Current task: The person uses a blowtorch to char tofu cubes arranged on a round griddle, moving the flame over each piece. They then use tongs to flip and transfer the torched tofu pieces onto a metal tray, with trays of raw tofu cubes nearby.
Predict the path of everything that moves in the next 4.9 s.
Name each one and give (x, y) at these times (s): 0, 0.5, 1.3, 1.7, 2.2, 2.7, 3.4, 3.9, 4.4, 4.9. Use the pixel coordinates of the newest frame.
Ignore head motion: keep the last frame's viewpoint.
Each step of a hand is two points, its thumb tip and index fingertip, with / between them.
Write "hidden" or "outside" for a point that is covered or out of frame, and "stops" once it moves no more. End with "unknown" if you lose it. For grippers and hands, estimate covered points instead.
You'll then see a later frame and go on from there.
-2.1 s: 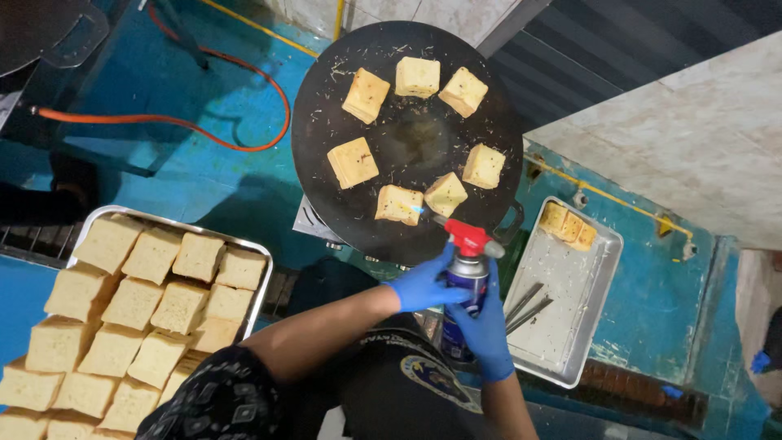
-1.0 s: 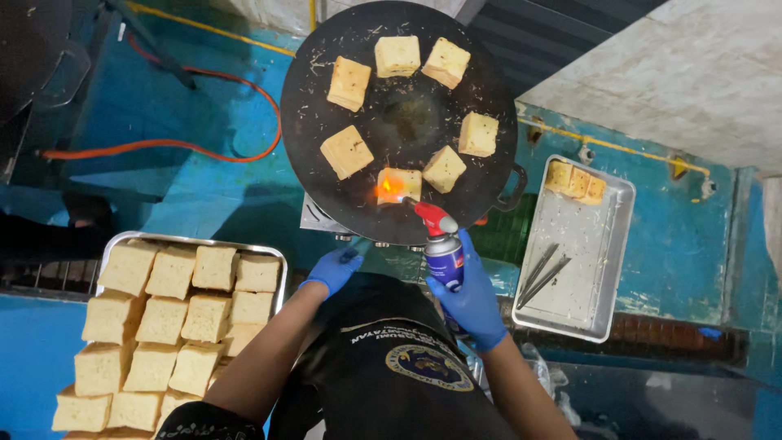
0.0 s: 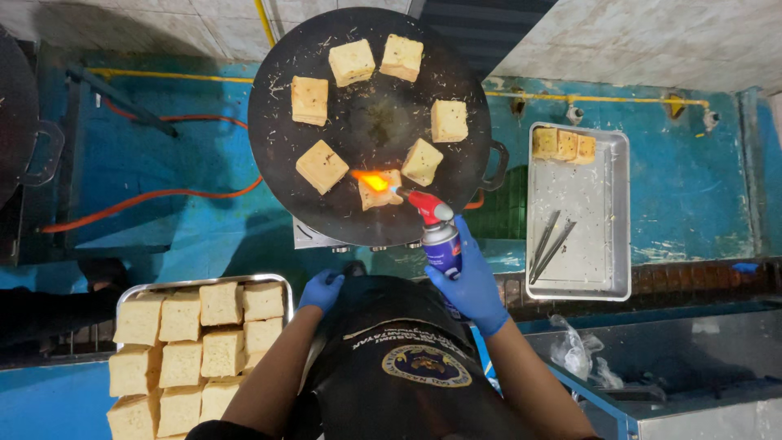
blowtorch with red head and blue canister: (441, 247) (448, 251) (454, 259) (449, 242) (441, 259) (436, 273) (437, 279) (451, 271) (478, 218) (500, 190)
left hand: (348, 269)/(340, 266) (338, 273)/(329, 269) (335, 274)/(322, 269) (332, 273)/(323, 271) (327, 273)/(323, 274) (323, 277)/(317, 278) (331, 275)/(323, 273) (333, 270)/(325, 269) (333, 279)/(326, 280) (337, 310)/(336, 311)
right hand: (428, 270)/(461, 217) (433, 274)/(469, 221) (441, 282)/(475, 232) (435, 263)/(468, 213) (428, 281)/(459, 228) (424, 293)/(453, 242) (423, 295)/(456, 248) (436, 291)/(471, 245) (467, 241)/(492, 188) (488, 211)/(510, 155)

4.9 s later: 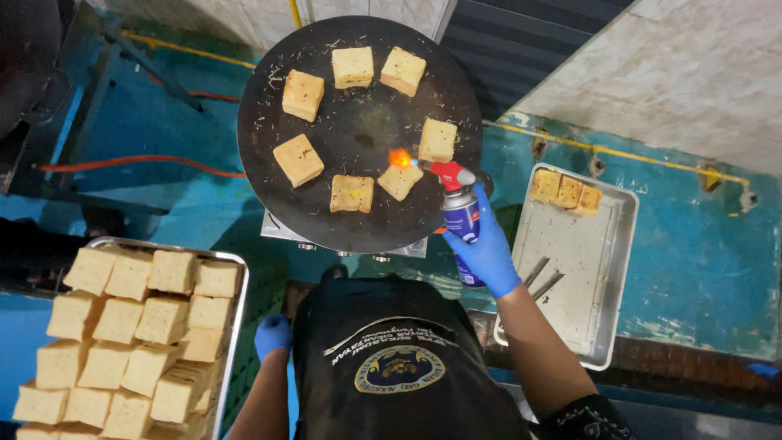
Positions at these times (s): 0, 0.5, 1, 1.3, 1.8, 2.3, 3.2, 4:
blowtorch with red head and blue canister: (462, 218) (462, 233) (469, 239) (472, 239) (472, 246) (481, 235) (477, 240) (487, 178)
left hand: (285, 305)/(286, 305) (286, 302)/(283, 314) (293, 303)/(292, 305) (298, 294)/(290, 294) (298, 299)/(290, 299) (300, 299)/(291, 297) (299, 293)/(290, 290) (290, 307)/(282, 305)
right hand: (446, 236)/(478, 185) (448, 253)/(475, 198) (456, 260)/(481, 206) (459, 259)/(486, 204) (459, 268)/(486, 212) (466, 252)/(498, 202) (463, 257)/(494, 209) (471, 193)/(507, 144)

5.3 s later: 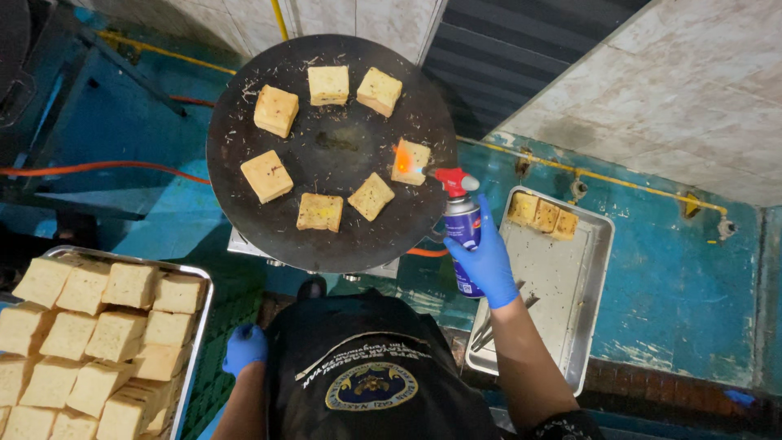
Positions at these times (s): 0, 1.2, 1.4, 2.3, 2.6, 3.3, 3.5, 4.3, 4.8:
blowtorch with red head and blue canister: (463, 226) (476, 227) (474, 216) (477, 227) (478, 210) (453, 250) (437, 253) (406, 154) (393, 140)
left hand: (259, 316)/(252, 316) (261, 314)/(253, 311) (258, 317)/(250, 314) (258, 309)/(245, 307) (247, 316)/(234, 313) (262, 292)/(253, 283) (254, 283)/(248, 283) (207, 258)/(205, 252) (213, 263)/(212, 256)
right hand: (447, 243)/(483, 195) (459, 242)/(497, 196) (457, 231)/(496, 187) (462, 237)/(496, 203) (463, 219)/(496, 186) (435, 259)/(474, 225) (418, 261)/(461, 231) (387, 157)/(435, 123) (373, 141)/(421, 108)

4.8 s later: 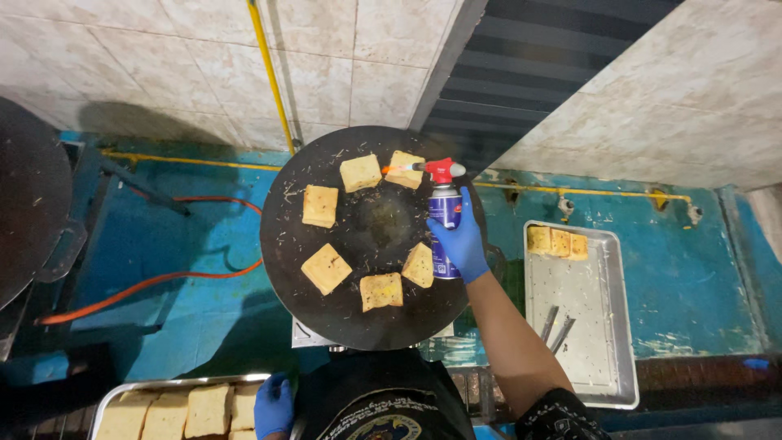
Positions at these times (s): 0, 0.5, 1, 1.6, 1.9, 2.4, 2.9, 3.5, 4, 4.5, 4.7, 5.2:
blowtorch with red head and blue canister: (446, 216) (462, 226) (443, 219) (462, 223) (446, 211) (457, 214) (444, 201) (459, 214) (442, 243) (420, 241) stops
left hand: (290, 366)/(284, 358) (296, 352)/(294, 349) (289, 356)/(284, 349) (291, 351)/(286, 342) (288, 352)/(283, 343) (285, 354)/(279, 346) (284, 354)/(278, 342) (284, 355)/(279, 343) stops
right hand: (429, 221)/(464, 184) (445, 229)/(483, 195) (428, 229)/(464, 191) (446, 225)/(485, 194) (430, 218)/(467, 181) (439, 215)/(480, 182) (426, 205)/(466, 170) (441, 215)/(483, 183) (431, 262)/(462, 221) (417, 263)/(436, 219) (411, 261)/(425, 218) (413, 258)/(425, 216)

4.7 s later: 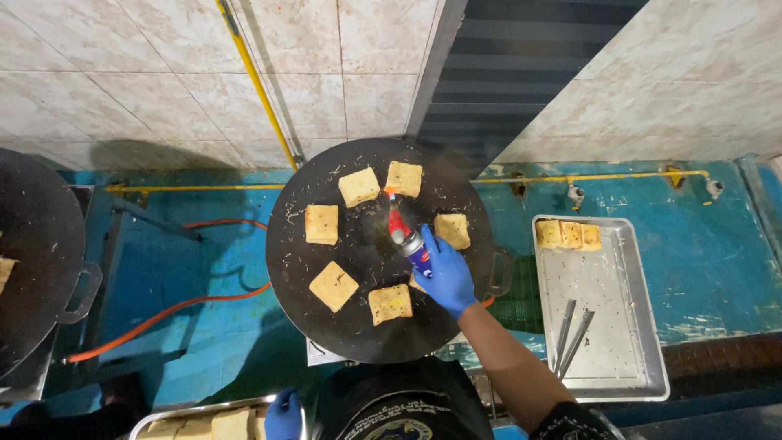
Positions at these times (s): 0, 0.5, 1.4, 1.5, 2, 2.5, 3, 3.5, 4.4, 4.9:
blowtorch with red head and blue canister: (415, 251) (417, 250) (423, 246) (420, 246) (414, 246) (414, 239) (405, 240) (425, 230) (424, 224) (405, 225)
right hand: (416, 272)/(426, 227) (418, 269)/(425, 225) (425, 269)/(435, 225) (423, 268)/(431, 224) (415, 267)/(424, 221) (405, 256)/(429, 208) (393, 255)/(416, 207) (411, 243)/(439, 200) (410, 238)/(438, 194) (393, 240)/(419, 194)

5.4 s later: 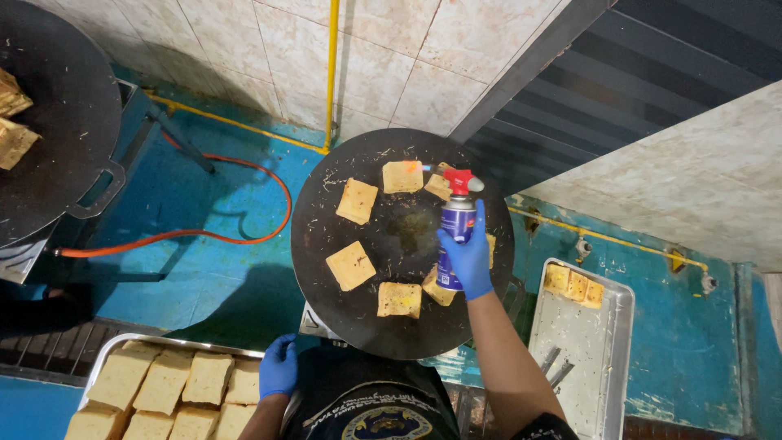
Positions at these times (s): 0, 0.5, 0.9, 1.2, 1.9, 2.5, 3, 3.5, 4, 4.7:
blowtorch with red head and blue canister: (457, 225) (464, 236) (447, 233) (406, 254) (406, 236) (416, 244) (416, 252) (424, 252) (427, 246) (430, 248)
right hand: (440, 233)/(481, 198) (448, 244)/(488, 211) (431, 243)/(467, 206) (393, 267)/(419, 220) (393, 248)/(420, 203) (403, 257)/(428, 211) (402, 264)/(429, 217) (411, 266)/(436, 218) (413, 258)/(440, 211) (416, 260)/(441, 214)

